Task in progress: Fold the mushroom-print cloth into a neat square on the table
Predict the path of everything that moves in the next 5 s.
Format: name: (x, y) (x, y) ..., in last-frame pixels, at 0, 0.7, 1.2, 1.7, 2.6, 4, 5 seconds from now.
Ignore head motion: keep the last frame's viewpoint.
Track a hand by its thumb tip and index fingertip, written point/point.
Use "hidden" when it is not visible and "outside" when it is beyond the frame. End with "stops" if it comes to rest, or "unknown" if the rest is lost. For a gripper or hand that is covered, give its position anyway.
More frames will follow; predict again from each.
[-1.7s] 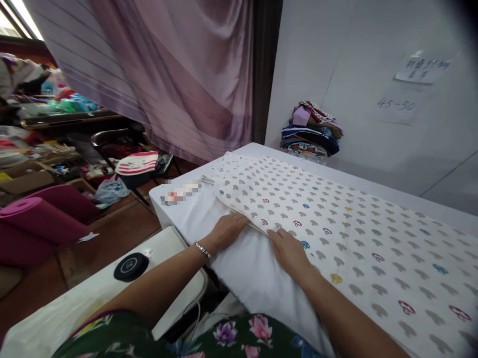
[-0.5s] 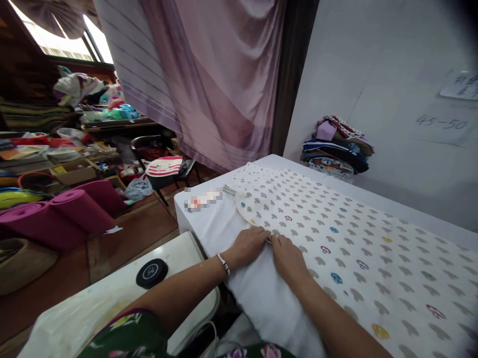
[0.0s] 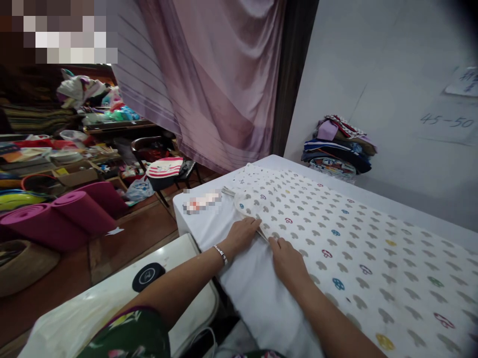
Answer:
white mushroom-print cloth: (362, 249) (351, 239) (343, 234) (334, 222) (312, 205) (317, 205) (317, 210)
left hand: (254, 230)/(260, 224) (246, 227)/(255, 222) (243, 222)/(250, 220) (244, 224)/(248, 224) (243, 225)/(249, 222) (234, 201)/(236, 201) (233, 199)/(236, 198)
right hand: (280, 253)/(270, 241) (271, 247)/(263, 242) (270, 249)/(261, 244) (253, 200)/(248, 200) (242, 191)/(238, 192) (238, 197)/(236, 199) (236, 194)/(234, 193)

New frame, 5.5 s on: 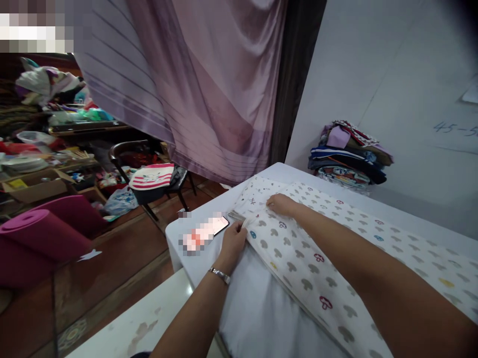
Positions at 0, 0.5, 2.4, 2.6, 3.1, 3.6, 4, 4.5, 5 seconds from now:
white mushroom-print cloth: (362, 237) (358, 234) (351, 234) (362, 238) (378, 241) (372, 234) (373, 236) (375, 235) (381, 240)
right hand: (272, 206)/(267, 207) (271, 204)/(269, 206) (250, 217)/(250, 219) (252, 215)/(250, 217) (281, 199)/(276, 197) (281, 196)/(279, 197) (279, 194)/(276, 193) (281, 194)/(278, 191) (285, 193)/(283, 187)

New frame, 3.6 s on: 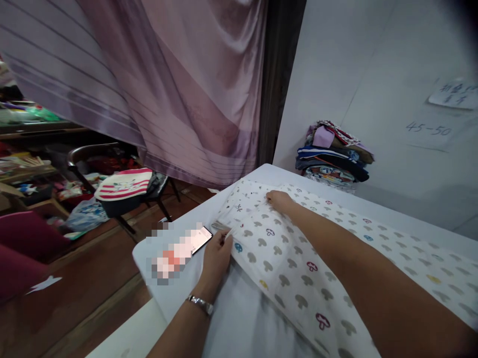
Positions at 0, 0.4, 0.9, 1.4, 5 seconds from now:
white mushroom-print cloth: (366, 239) (367, 240) (368, 239) (374, 244) (387, 278)
right hand: (270, 201)/(268, 202) (268, 199)/(265, 198) (270, 199)/(267, 195) (274, 198)/(271, 191) outside

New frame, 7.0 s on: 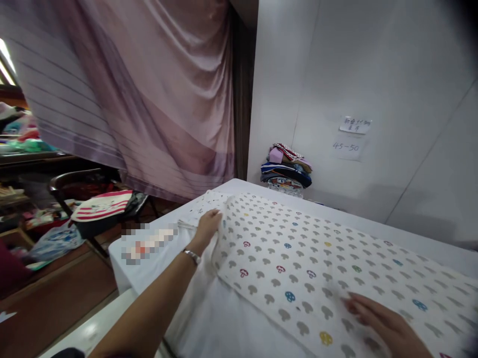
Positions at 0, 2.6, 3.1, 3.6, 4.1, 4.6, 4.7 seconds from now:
white mushroom-print cloth: (321, 266) (452, 317) (434, 317) (446, 320) (428, 317) (431, 315) (433, 315)
left hand: (222, 215)/(224, 215) (401, 356)/outside outside outside outside outside outside

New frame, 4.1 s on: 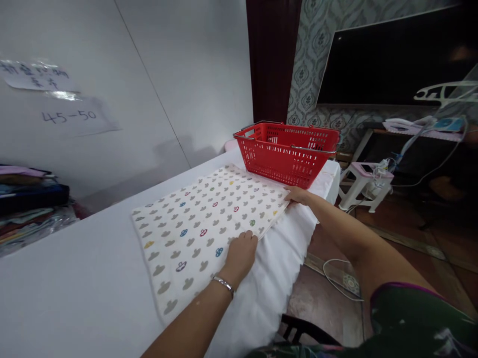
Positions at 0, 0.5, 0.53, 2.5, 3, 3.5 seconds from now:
white mushroom-print cloth: (209, 225) (208, 223) (208, 223) (225, 219) (218, 226) (226, 219)
left hand: (247, 246)/(253, 244) (243, 240)/(249, 241) (242, 238)/(247, 239) (210, 303)/(218, 291) (187, 326)/(197, 312) (189, 325)/(181, 319)
right hand: (283, 200)/(280, 189) (279, 194)/(278, 187) (278, 193)/(278, 185) (287, 198)/(290, 193) unknown

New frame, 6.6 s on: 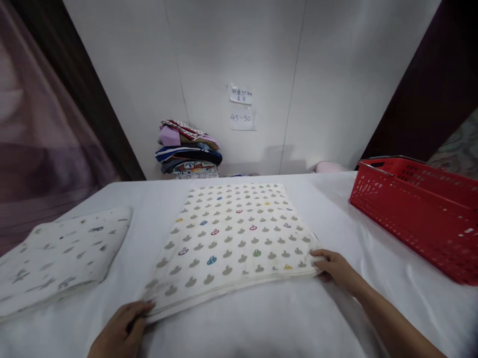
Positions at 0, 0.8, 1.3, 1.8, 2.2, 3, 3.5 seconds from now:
right hand: (313, 262)/(310, 254) (283, 280)/(275, 277) (258, 277)/(254, 281) (260, 273)/(258, 279) (258, 278)/(255, 280) (261, 286)/(257, 284) (260, 284)/(255, 279)

